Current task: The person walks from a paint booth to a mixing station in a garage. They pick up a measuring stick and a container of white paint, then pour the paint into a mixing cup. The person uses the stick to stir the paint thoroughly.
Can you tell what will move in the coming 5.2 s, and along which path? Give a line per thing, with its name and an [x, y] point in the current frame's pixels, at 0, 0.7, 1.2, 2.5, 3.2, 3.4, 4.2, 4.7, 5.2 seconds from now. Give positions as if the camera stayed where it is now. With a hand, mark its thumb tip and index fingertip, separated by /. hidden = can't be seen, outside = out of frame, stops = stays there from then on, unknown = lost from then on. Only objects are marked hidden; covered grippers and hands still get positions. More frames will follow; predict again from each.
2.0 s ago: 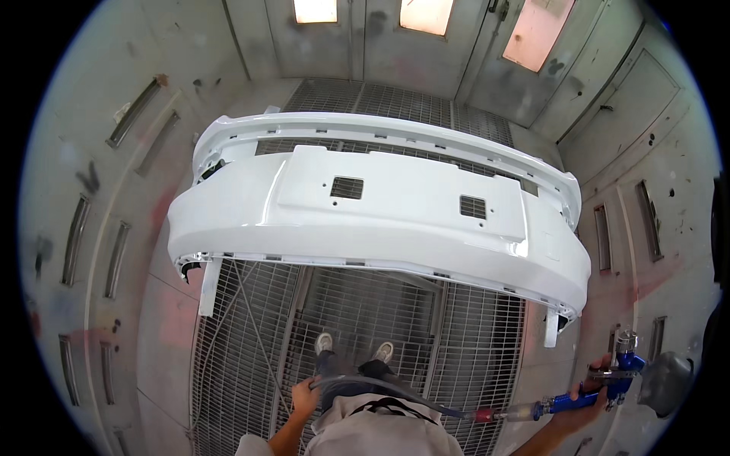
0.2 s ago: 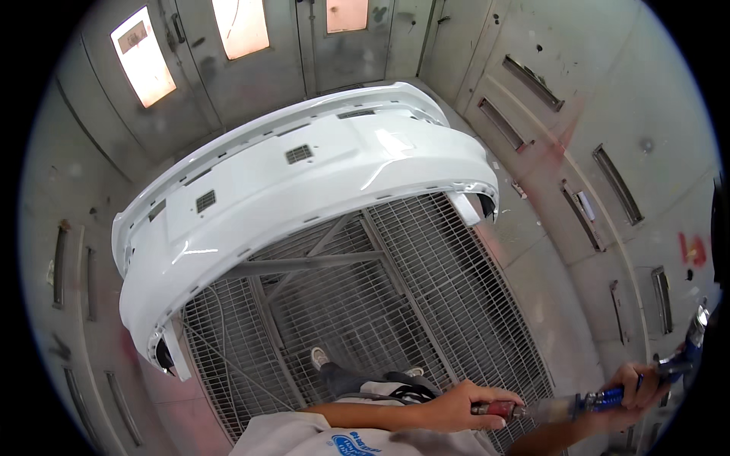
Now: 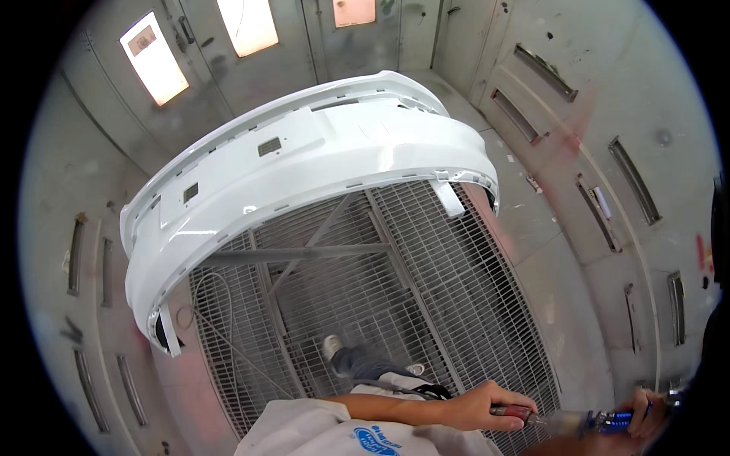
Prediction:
blue spray gun with gray cup: [650, 413] hidden hidden [650, 180] [623, 149] [602, 129] [521, 69] [454, 29] [447, 25]
round gray cup lid: hidden hidden hidden [672, 155] [637, 116] [616, 100] [523, 54] [468, 22] [461, 22]
air hose with red coupler: [502, 410] [536, 300] [569, 251] [548, 285] [525, 335] [448, 417] stops
left hand: [517, 428]/[535, 411] [629, 308]/[629, 311] [637, 243]/[635, 243] [550, 298]/[541, 303] [537, 300]/[538, 304] [542, 264]/[540, 267] [481, 90]/[478, 93] [459, 37]/[453, 34] [444, 29]/[443, 29]

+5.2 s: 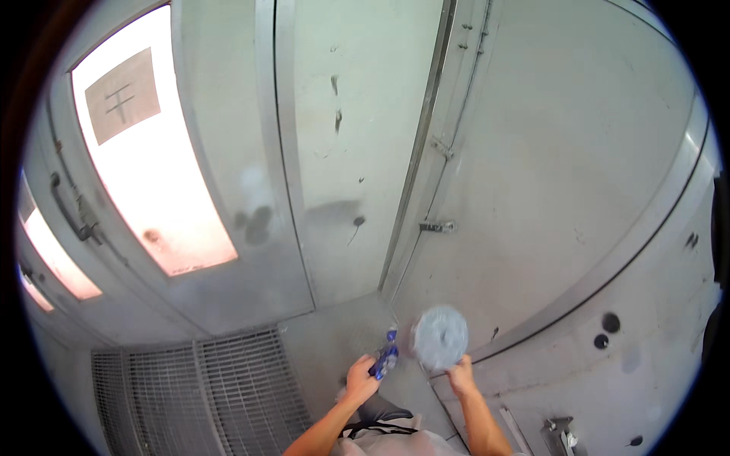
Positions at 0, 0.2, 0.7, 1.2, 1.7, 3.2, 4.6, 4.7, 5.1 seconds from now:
blue spray gun with gray cup: [394, 351] [393, 327] [424, 275] [447, 265] [475, 275] [437, 340] [480, 282] [480, 277] [432, 249]
round gray cup lid: [441, 337] [442, 335] [463, 297] [458, 304] [477, 291] [424, 368] [480, 273] [479, 273] [467, 236]
gray metal booth door: [553, 182] [553, 182] [553, 182] [561, 138] [562, 160] [550, 254] [530, 161] [530, 161] hidden
left hand: [379, 372]/[378, 365] [376, 339]/[374, 331] [402, 272]/[404, 269] [425, 255]/[433, 253] [439, 258]/[447, 254] [467, 239]/[472, 227] [369, 324]/[360, 325] [382, 333]/[372, 333] [411, 304]/[403, 309]
right hand: [435, 357]/[436, 342] [465, 283]/[465, 276] [447, 164]/[450, 160] [448, 162]/[447, 164] [446, 164]/[446, 163] [429, 335]/[432, 339] [465, 273]/[463, 274] [462, 271]/[461, 272] [441, 242]/[440, 244]

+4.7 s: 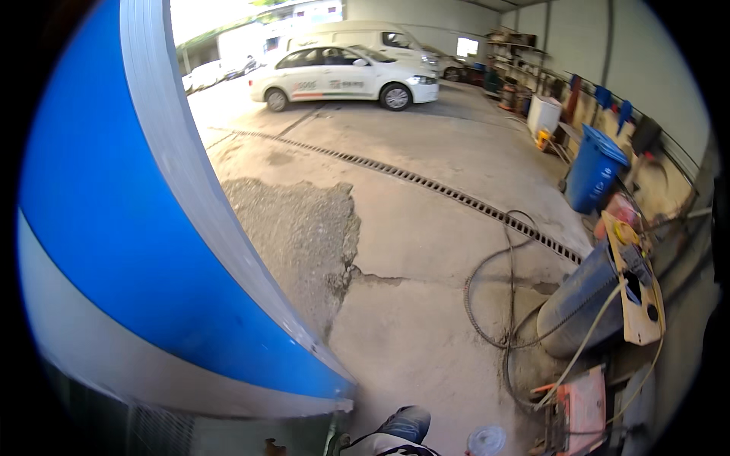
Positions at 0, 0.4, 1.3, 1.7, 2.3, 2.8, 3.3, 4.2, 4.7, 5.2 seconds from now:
blue spray gun with gray cup: [484, 448] [440, 372] [362, 231] [314, 195] [261, 173] [220, 156] [202, 161] [167, 162] [147, 167] [136, 171]
round gray cup lid: [487, 440] [513, 370] [352, 223] [308, 190] [260, 168] [220, 151] [203, 157] [168, 159] [147, 164] [137, 168]
left hand: [290, 441]/[284, 433] [358, 430]/[348, 427] [327, 337]/[320, 342] [244, 292]/[241, 300] [182, 239]/[181, 243] [175, 218]/[175, 222] [140, 199]/[140, 202] [126, 198]/[126, 200] [127, 196]/[127, 198] [111, 194]/[112, 195]
right hand: [464, 426]/[464, 424] [466, 364]/[465, 363] [360, 241]/[362, 243] [311, 205]/[313, 205] [256, 182]/[256, 182] [216, 162]/[217, 162] [198, 167]/[198, 166] [164, 166]/[165, 165] [146, 168]/[147, 168] [136, 173]/[136, 173]

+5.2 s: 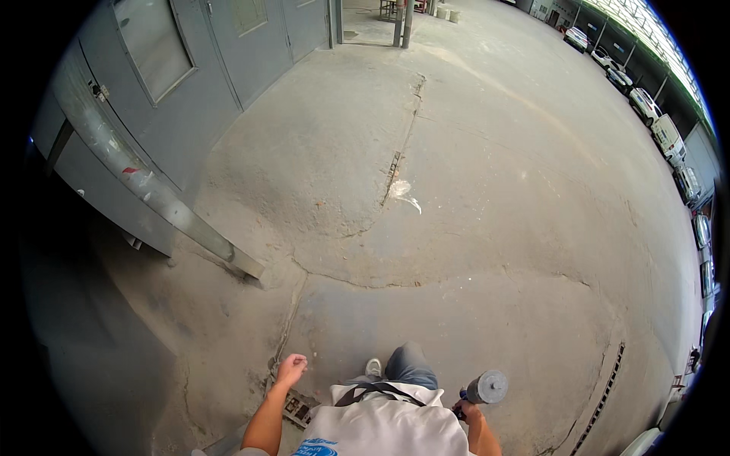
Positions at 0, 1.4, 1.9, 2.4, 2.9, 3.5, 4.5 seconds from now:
blue spray gun with gray cup: [471, 399] [439, 97] [418, 39] [410, 28] [397, 28] [381, 15] [329, 5]
round gray cup lid: [492, 386] [445, 94] [426, 34] [414, 26] [402, 26] [385, 13] [331, 3]
left hand: [305, 363]/[304, 361] [336, 68]/[335, 71] [354, 49]/[354, 53] [347, 20]/[346, 22] [349, 18]/[349, 20] [345, 7]/[345, 8] [300, 11]/[301, 12]
right hand: [454, 407]/[455, 407] [429, 100]/[429, 99] [414, 40]/[415, 40] [404, 30]/[405, 29] [393, 30]/[393, 30] [378, 16]/[378, 16] [328, 6]/[329, 6]

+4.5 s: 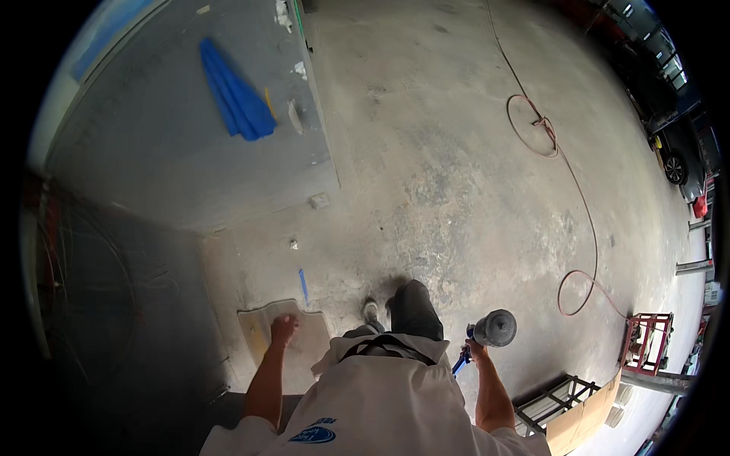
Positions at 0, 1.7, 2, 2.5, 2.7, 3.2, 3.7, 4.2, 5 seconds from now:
blue spray gun with gray cup: [473, 340] outside outside outside outside outside outside stops
round gray cup lid: [500, 327] outside outside outside outside outside outside outside outside
left hand: [293, 316]/[296, 321] [337, 8]/[340, 10] outside outside outside outside stops
right hand: [463, 339]/[465, 342] outside outside outside outside outside outside outside outside

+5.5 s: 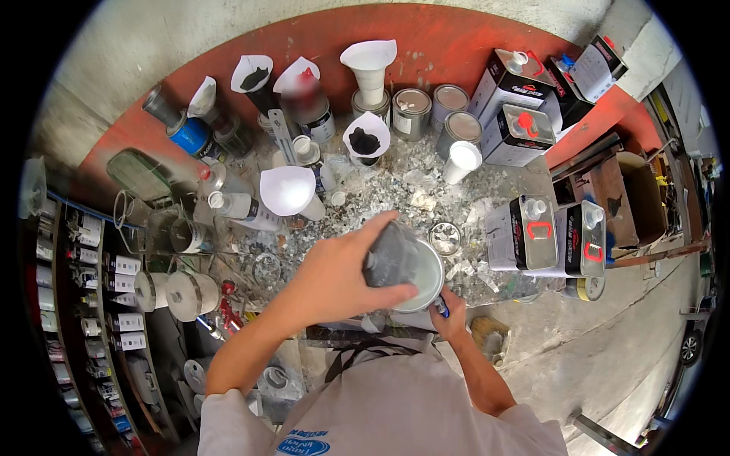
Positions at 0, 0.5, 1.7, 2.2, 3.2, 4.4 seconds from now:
blue spray gun with gray cup: [429, 294] [435, 270] [420, 208] [411, 225] [434, 255] [473, 331]
round gray cup lid: [391, 255] [361, 253] stops
left hand: [408, 293]/[394, 216] [339, 249]/[356, 251] [295, 215]/[290, 212] [289, 226]/[280, 216] [325, 284]/[318, 274] [353, 334]/[351, 332]
right hand: [431, 304]/[433, 277] [431, 291]/[436, 268] [425, 250]/[427, 217] [417, 267]/[421, 233] [425, 288]/[437, 262] [458, 350]/[464, 352]

